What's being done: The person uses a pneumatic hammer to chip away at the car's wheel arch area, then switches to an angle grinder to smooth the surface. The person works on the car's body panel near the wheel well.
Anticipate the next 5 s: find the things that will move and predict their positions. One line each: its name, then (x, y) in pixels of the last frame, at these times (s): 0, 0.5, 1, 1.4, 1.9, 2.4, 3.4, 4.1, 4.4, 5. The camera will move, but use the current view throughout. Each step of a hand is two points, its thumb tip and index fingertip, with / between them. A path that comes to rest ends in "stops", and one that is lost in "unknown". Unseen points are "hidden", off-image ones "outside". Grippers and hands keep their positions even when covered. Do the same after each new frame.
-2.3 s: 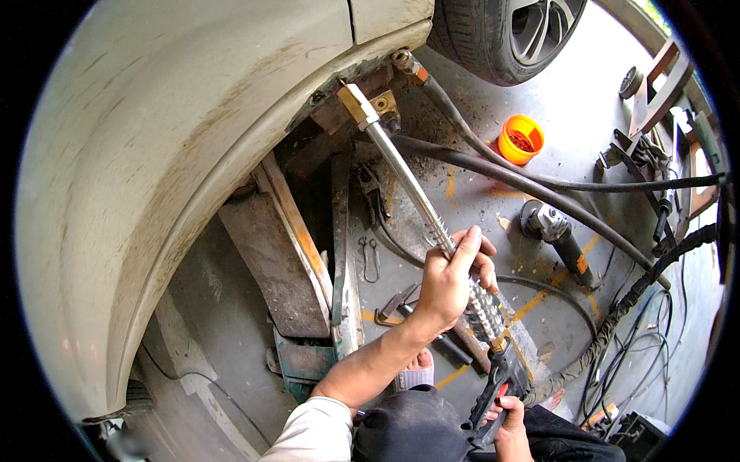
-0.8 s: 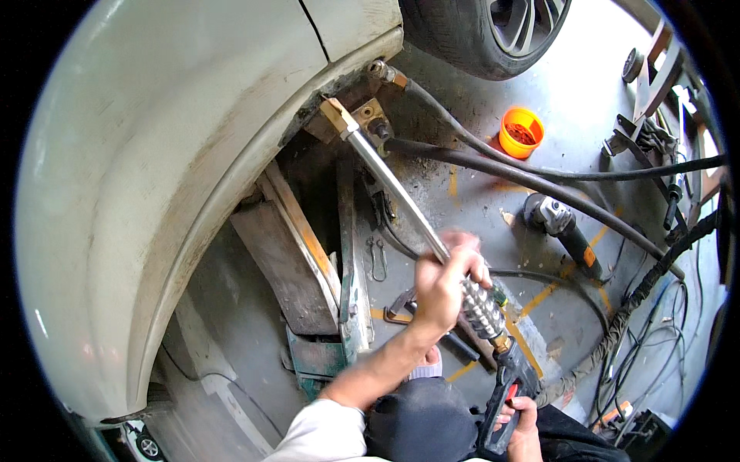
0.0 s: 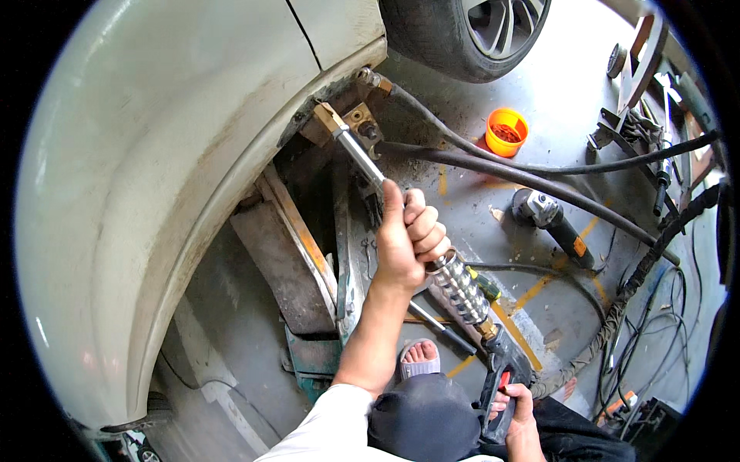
slide-hammer dent puller gun: (442, 263) (445, 272) (439, 259) (438, 257) (438, 260) (434, 258) (435, 263) (407, 263) (411, 258) (416, 255)
left hand: (381, 184)/(406, 221) (439, 229)/(432, 219) (436, 218)/(425, 206) (435, 217)/(423, 204) (433, 216)/(421, 202) (429, 199)/(439, 221) (434, 214)/(447, 242) (403, 217)/(411, 246) (409, 207)/(419, 241) (417, 199)/(428, 235)
right hand: (512, 387)/(502, 387) (499, 382)/(495, 392) (498, 377)/(491, 380) (496, 373)/(493, 382) (500, 373)/(497, 383) (499, 373)/(492, 378) (495, 373)/(489, 380) (475, 353)/(467, 350) (469, 345)/(459, 336) (472, 343)/(463, 331)

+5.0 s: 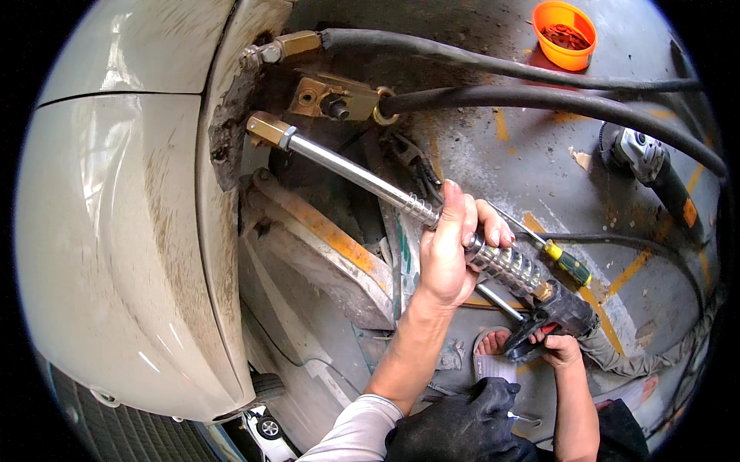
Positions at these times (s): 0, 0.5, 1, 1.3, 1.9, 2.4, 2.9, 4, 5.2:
slide-hammer dent puller gun: (468, 245) (469, 241) (467, 235) (452, 216) (454, 212) (464, 217) (470, 226) (476, 225) (519, 248)
left hand: (439, 184)/(464, 237) (440, 185)/(464, 237) (440, 180)/(461, 231) (343, 125)/(382, 147) (406, 139)/(428, 151) (473, 185)/(483, 192) (444, 190)/(465, 224) (445, 205)/(486, 223) (497, 206)/(510, 221)
right hand: (548, 342)/(541, 321) (549, 342)/(540, 317) (545, 338)/(536, 321) (547, 336)/(536, 315) (547, 333)/(538, 316) (553, 330)/(540, 311) (554, 337)/(547, 322) (572, 336)/(550, 336) (579, 346)/(563, 347)

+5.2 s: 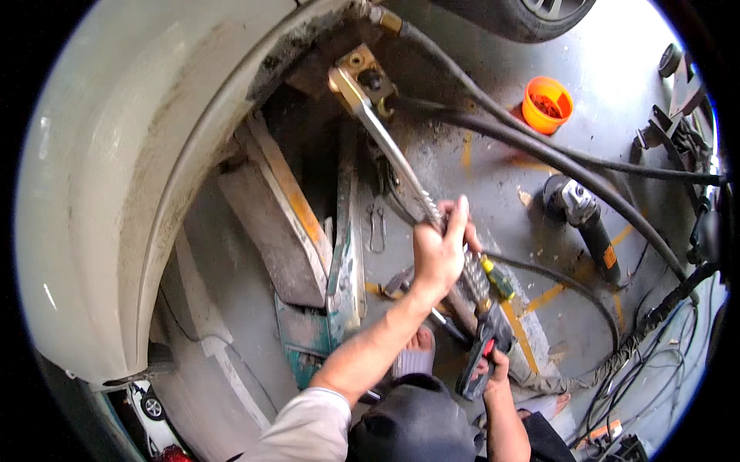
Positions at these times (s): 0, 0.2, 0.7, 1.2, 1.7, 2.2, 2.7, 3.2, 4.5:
slide-hammer dent puller gun: (457, 254) (459, 237) (452, 234) (444, 233) (444, 226) (449, 242) (468, 254) stops
left hand: (463, 202)/(468, 218) (456, 181)/(471, 212) (440, 176)/(462, 214) (434, 174)/(457, 213) (411, 136)/(432, 176) (447, 194)/(457, 211) (512, 294)/(509, 277) (456, 338)/(453, 324) (495, 324)/(494, 313)
right hand: (497, 352)/(481, 352) (501, 341)/(483, 341) (501, 337)/(482, 339) (498, 340)/(480, 343) (496, 338)/(478, 342) (496, 342)/(479, 344) (514, 347)/(519, 346) (559, 356)/(558, 349) (559, 332)/(563, 320)

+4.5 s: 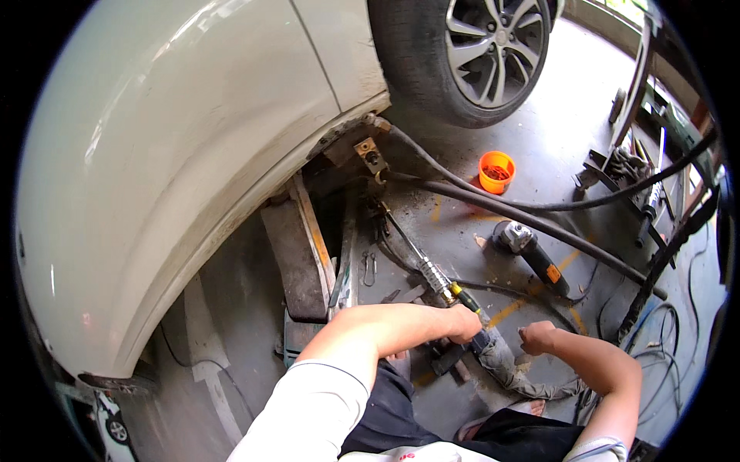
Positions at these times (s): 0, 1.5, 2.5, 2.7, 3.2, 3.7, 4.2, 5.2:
black ground cable with brass clamp: (410, 143) (418, 149) (442, 125) (455, 137) (478, 174) stops
long steel pry bar: (532, 222) (532, 222) (532, 222) (532, 222) (528, 236) (517, 247) (491, 257) (487, 264)
left hand: (463, 340)/(462, 333) (468, 362)/(476, 359) (475, 369)/(483, 367) (476, 363)/(484, 360) (466, 367)/(467, 360) (523, 225)/(520, 214) (538, 239)/(514, 221) (538, 243)/(513, 218)
right hand: (523, 347)/(527, 340) (410, 156)/(417, 145) (439, 134)/(438, 129) (453, 141)/(455, 137) (555, 243)/(566, 236) (616, 249)/(619, 258) (622, 261)/(627, 270) (621, 266)/(626, 274)

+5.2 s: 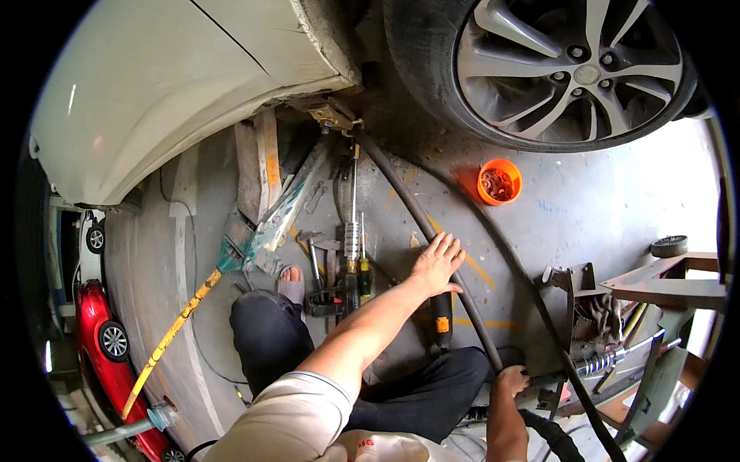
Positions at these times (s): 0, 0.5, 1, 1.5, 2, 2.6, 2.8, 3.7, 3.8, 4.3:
long steel pry bar: (439, 249) (455, 246) (455, 255) (456, 247) (451, 248) (450, 233) (471, 232) (493, 270) stops
black and orange angle grinder: (441, 303) (441, 303) (441, 303) (441, 303) (441, 303) (441, 303) (441, 303) (446, 293) (450, 290) (381, 308)
left hand: (461, 290)/(464, 248) (477, 282)/(479, 239) (474, 284)/(474, 240) (477, 281)/(477, 237) stops
right hand: (527, 366)/(528, 374) (545, 360)/(546, 368) (542, 366)/(544, 373) (544, 363)/(545, 370) (545, 361)/(548, 370) (546, 363)/(554, 369) (551, 364)/(558, 374) (432, 300)/(464, 294) (439, 293)/(466, 290) (374, 311)/(401, 303)

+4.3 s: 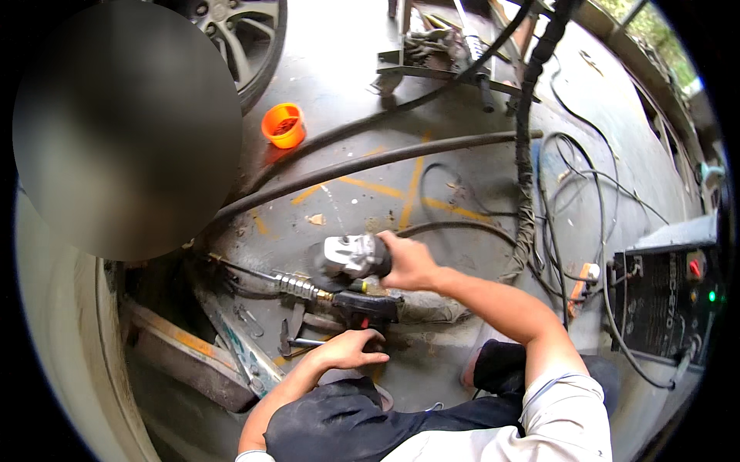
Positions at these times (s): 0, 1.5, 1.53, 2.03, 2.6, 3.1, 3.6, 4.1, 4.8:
black and orange angle grinder: (372, 256) (392, 299) (390, 298) (377, 302) (377, 315) (310, 299) (351, 305) (352, 303) (340, 308)
left hand: (387, 358)/(380, 342) (401, 289)/(381, 247) (400, 288)/(378, 248) (385, 285)/(358, 246) (371, 286)/(352, 253) (312, 257)/(312, 227) (341, 297)/(351, 270) (348, 294)/(357, 276) (344, 294)/(336, 261)
right hand: (381, 275)/(376, 240) (370, 203)/(374, 200) (370, 182)/(377, 183) (337, 217)/(349, 226) (326, 232)/(341, 236) (289, 190)/(301, 195) (352, 230)/(363, 231) (360, 242)/(364, 238) (320, 214)/(336, 232)

